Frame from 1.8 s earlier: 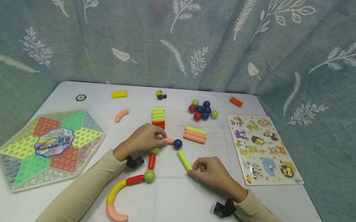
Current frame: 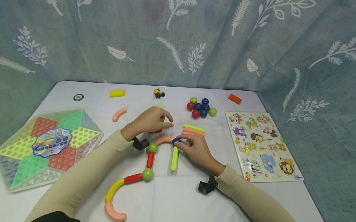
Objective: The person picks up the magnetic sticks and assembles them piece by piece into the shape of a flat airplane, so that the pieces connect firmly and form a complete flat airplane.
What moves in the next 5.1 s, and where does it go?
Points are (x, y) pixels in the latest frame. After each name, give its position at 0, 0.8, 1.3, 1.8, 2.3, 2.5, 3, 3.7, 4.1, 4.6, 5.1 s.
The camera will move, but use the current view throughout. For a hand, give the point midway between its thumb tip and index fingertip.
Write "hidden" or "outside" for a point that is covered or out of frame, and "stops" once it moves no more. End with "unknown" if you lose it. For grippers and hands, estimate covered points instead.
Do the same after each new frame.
red magnetic ball: (190, 106) (192, 106) (189, 107) (168, 119) (171, 179) (173, 181) stops
left hand: (166, 124) (187, 107) (181, 107) (161, 120) (164, 178) (167, 181) (167, 179) (156, 164) (140, 130) (146, 132) (146, 133)
right hand: (169, 142) (170, 142) (170, 143) (170, 142) (170, 142) (170, 142) (170, 142) (172, 152) (168, 178) stops

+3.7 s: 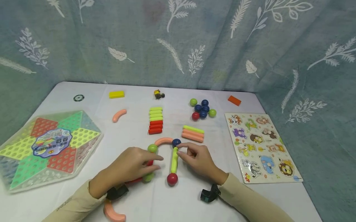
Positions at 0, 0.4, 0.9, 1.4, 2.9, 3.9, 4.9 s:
magnetic stick and ball assembly: (148, 177) (148, 177) (148, 177) (148, 177) (148, 175) (148, 172) (152, 162)
long lime green magnetic stick: (175, 160) (175, 160) (175, 160) (175, 160) (176, 159) (175, 155) (176, 147)
red magnetic ball: (172, 179) (172, 179) (172, 179) (172, 179) (175, 178) (175, 173) (178, 163)
short red magnetic stick: (155, 131) (155, 131) (155, 131) (156, 132) (161, 176) (162, 173) (165, 163)
left hand: (155, 163) (140, 130) (145, 132) (146, 133) (151, 177) (129, 176) (126, 192)
right hand: (171, 151) (167, 177) (166, 180) (167, 180) (168, 179) (168, 173) (170, 132)

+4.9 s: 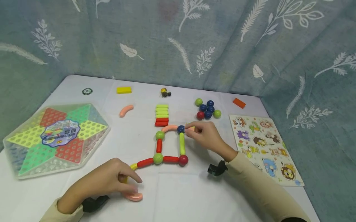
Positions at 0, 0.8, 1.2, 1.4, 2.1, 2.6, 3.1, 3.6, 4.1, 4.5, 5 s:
short red magnetic stick: (162, 125) (160, 125) (162, 121) (165, 129) (156, 194) (151, 195) (149, 190) (147, 186) (142, 179) (139, 182) (138, 182)
left hand: (133, 186) (134, 198) (133, 198) (133, 198) (137, 197) (137, 199) (135, 195) (134, 190) (129, 182) (126, 183) (125, 183)
right hand: (177, 130) (158, 126) (160, 123) (161, 134) (152, 194) (148, 194) (147, 190) (151, 160) (149, 155) stops

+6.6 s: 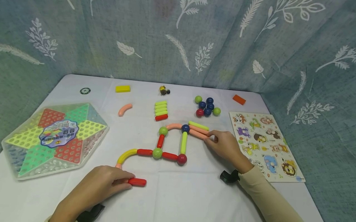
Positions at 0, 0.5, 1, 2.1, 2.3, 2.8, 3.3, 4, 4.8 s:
red magnetic ball: (200, 113) (200, 113) (200, 113) (200, 111) (194, 116) (156, 183) (150, 184) stops
bunch of long pink and green sticks: (199, 131) (196, 129) (195, 123) (200, 125) stops
left hand: (127, 183) (128, 182) (128, 183) (126, 183) (126, 184) (126, 183) (126, 183) (125, 180) (153, 120)
right hand: (199, 138) (188, 132) (182, 128) (191, 112) (186, 119) (150, 182) (142, 186) (144, 185) (145, 184)

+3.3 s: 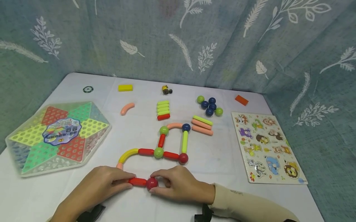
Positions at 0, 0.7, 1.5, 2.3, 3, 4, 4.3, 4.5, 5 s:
short red magnetic stick: (164, 117) (164, 117) (165, 116) (162, 119) (137, 179) (148, 196) (147, 198) stops
left hand: (128, 182) (127, 179) (156, 119) (153, 121) (127, 184) (139, 201) (138, 187) (143, 182) (150, 182)
right hand: (144, 185) (146, 184) (147, 183) (147, 184) (146, 184) (146, 183) (146, 180) (148, 180) (182, 156)

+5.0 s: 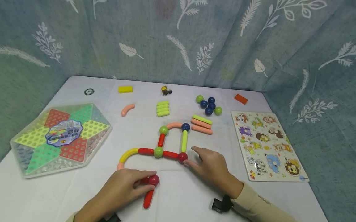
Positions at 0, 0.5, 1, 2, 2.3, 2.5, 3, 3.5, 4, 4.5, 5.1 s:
magnetic stick and ball assembly: (159, 152) (158, 149) (161, 141) stops
long lime green magnetic stick: (184, 141) (183, 137) (184, 127) stops
red magnetic ball: (182, 157) (182, 152) (185, 142) stops
short red magnetic stick: (171, 155) (170, 151) (173, 142) stops
short red magnetic stick: (143, 181) (145, 175) (147, 168) stops
short red magnetic stick: (149, 198) (152, 189) (152, 184) (155, 184) stops
red magnetic ball: (154, 180) (155, 173) (156, 167) stops
dark blue magnetic ball: (209, 111) (209, 111) (209, 111) (209, 111) (209, 111) (209, 111) (209, 111) (209, 111) (201, 118) (170, 176) (154, 204)
left hand: (149, 181) (151, 173) (151, 168) stops
right hand: (181, 155) (173, 151) (175, 142) (175, 139) (174, 132) (171, 132) (190, 115) (201, 111) (193, 119) (164, 176) (148, 203)

